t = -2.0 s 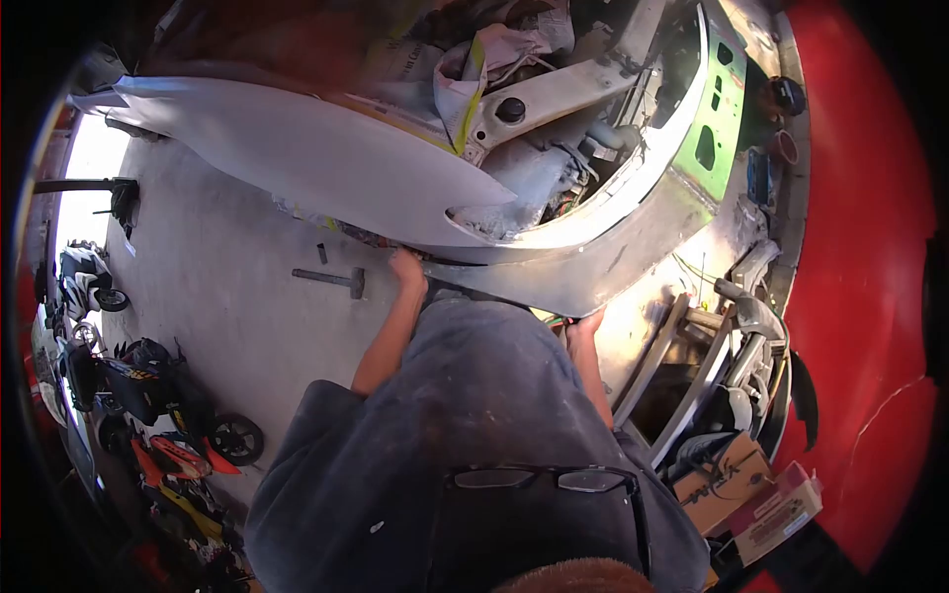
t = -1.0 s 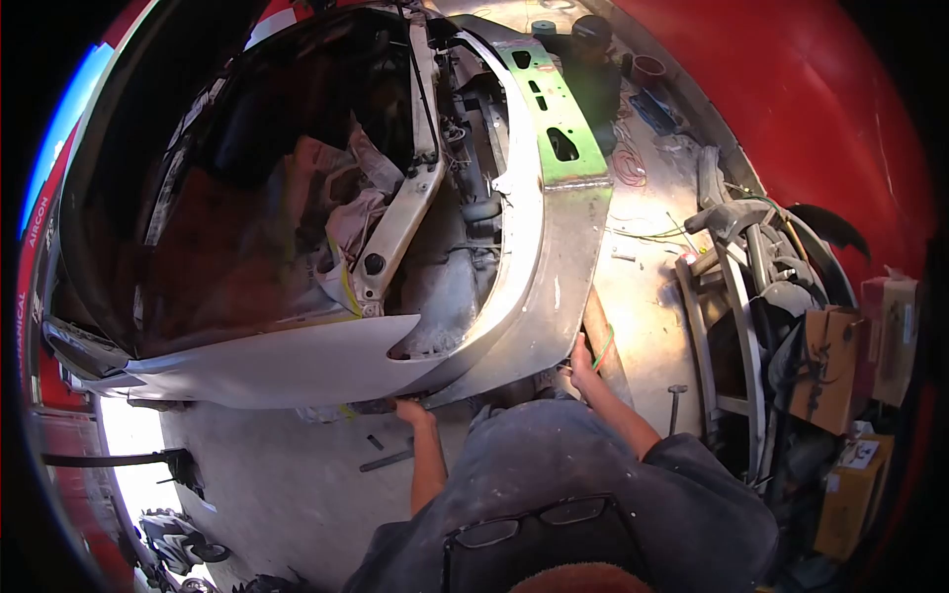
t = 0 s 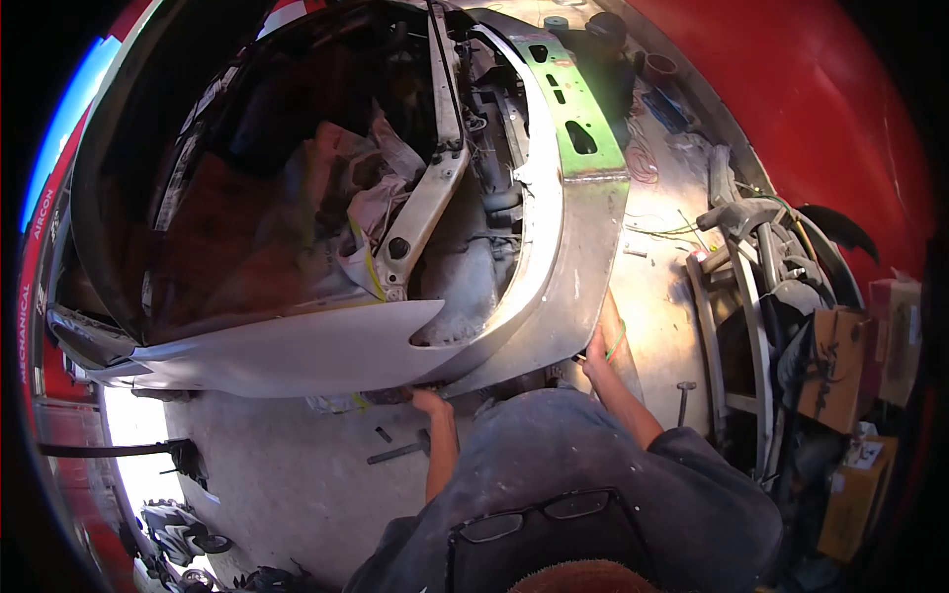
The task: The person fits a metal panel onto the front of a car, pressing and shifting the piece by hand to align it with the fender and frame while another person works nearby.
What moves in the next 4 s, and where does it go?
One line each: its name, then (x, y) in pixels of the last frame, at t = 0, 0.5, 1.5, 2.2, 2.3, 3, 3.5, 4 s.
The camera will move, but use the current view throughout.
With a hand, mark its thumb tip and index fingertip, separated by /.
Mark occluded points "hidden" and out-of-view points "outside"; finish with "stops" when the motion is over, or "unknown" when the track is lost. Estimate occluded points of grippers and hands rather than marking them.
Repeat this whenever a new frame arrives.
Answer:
gray and green steel bumper panel: (593, 213) (590, 207) (576, 240) (574, 241) (576, 245) (582, 220) (580, 225) (580, 234)
left hand: (401, 382)/(415, 374) (407, 380)/(417, 372) (416, 380)/(427, 378) (420, 369)/(437, 373) (418, 372)/(436, 376) (421, 381)/(429, 378) (415, 377)/(433, 380) (415, 374)/(433, 379)
right hand: (598, 321)/(582, 327) (608, 308)/(600, 309) (586, 302)/(583, 313) (588, 302)/(586, 314) (585, 303)/(581, 315) (591, 302)/(590, 311) stops

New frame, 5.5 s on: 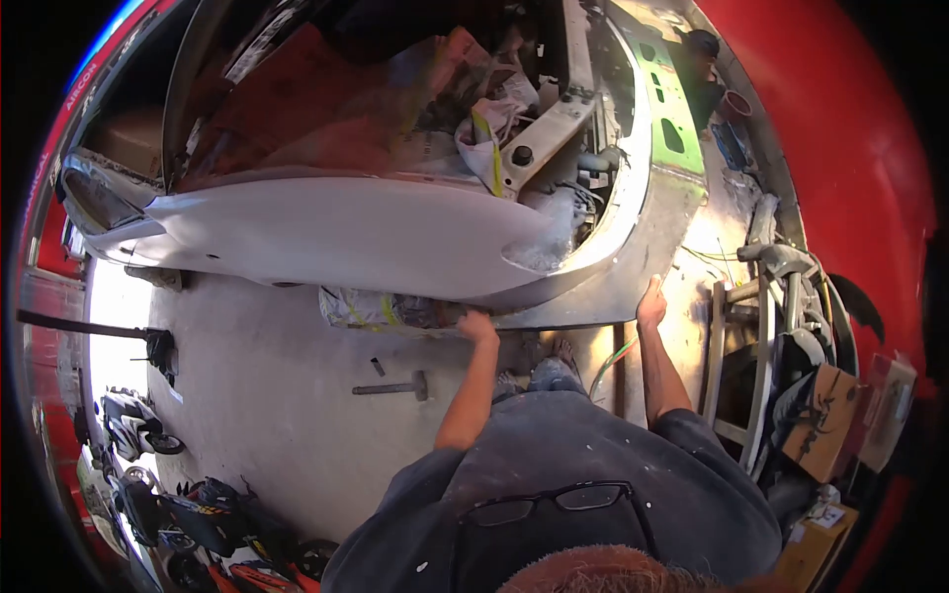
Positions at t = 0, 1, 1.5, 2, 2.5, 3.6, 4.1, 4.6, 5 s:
gray and green steel bumper panel: (669, 208) (670, 208) (670, 207) (666, 216) (668, 215) (666, 216) (658, 233) (663, 226) (662, 223)
left hand: (469, 305)/(475, 306) (470, 306)/(473, 309) (471, 307)/(473, 307) (474, 314)/(476, 314) (476, 313)/(480, 316) (465, 305)/(470, 303) (465, 300)/(449, 291) (466, 302)/(475, 306) (462, 297)/(476, 307)

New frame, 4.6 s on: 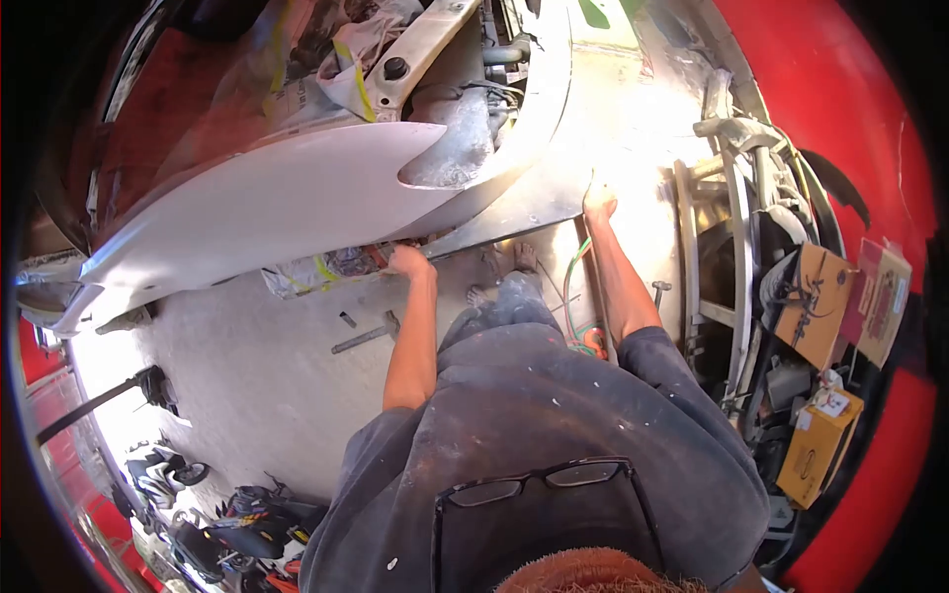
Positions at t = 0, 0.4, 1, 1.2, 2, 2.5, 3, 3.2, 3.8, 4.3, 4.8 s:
gray and green steel bumper panel: (596, 107) (593, 104) (598, 99) (604, 103) (599, 96) (597, 93) (597, 93) (596, 95) (579, 141) (569, 164) (570, 165)

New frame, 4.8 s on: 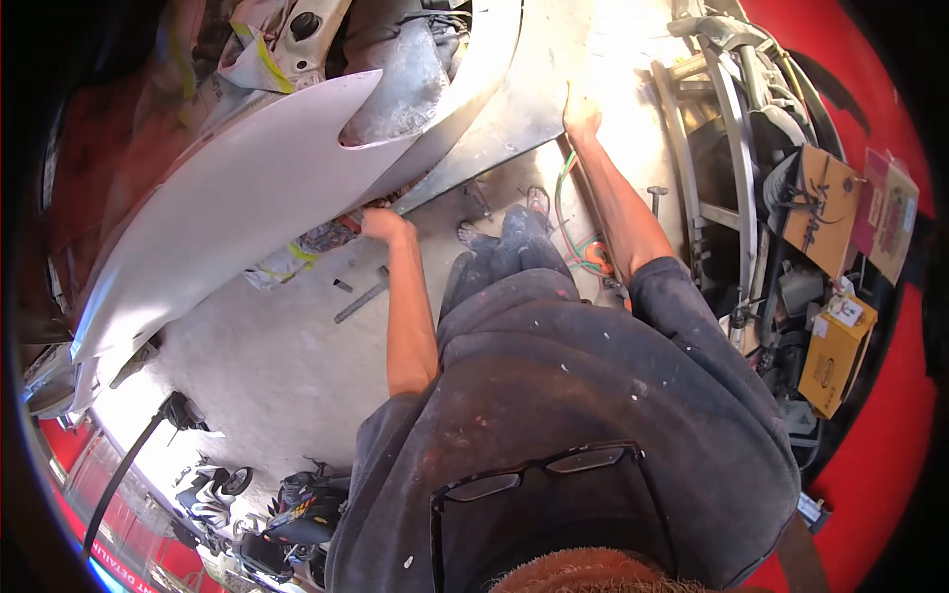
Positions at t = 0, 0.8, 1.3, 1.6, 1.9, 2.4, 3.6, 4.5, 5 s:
gray and green steel bumper panel: (540, 82) (552, 26) (558, 4) outside outside (554, 3) outside stops
left hand: (370, 204)/(373, 194) (368, 202)/(369, 192) (353, 204)/(350, 194) (351, 199)/(355, 192) (351, 207)/(364, 220) (347, 209)/(357, 221) (353, 209)/(358, 215) (353, 208)/(346, 212) (355, 208)/(361, 216)
right hand: (567, 80)/(569, 97) (565, 99)/(565, 102) (567, 84)/(573, 95) (569, 84)/(575, 92) (576, 82)/(579, 92) (577, 82)/(579, 91) (563, 81)/(564, 91) stops

